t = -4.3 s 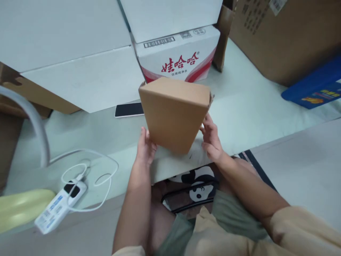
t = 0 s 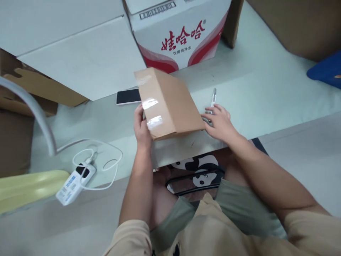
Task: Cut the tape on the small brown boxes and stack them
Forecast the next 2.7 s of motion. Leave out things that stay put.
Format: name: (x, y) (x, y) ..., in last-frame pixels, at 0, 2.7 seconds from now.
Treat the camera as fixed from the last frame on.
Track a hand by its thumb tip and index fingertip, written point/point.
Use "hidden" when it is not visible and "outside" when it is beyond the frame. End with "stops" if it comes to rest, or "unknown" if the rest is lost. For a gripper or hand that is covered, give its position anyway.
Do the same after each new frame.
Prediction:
right hand: (201, 122)/(199, 116) (229, 102)/(214, 101)

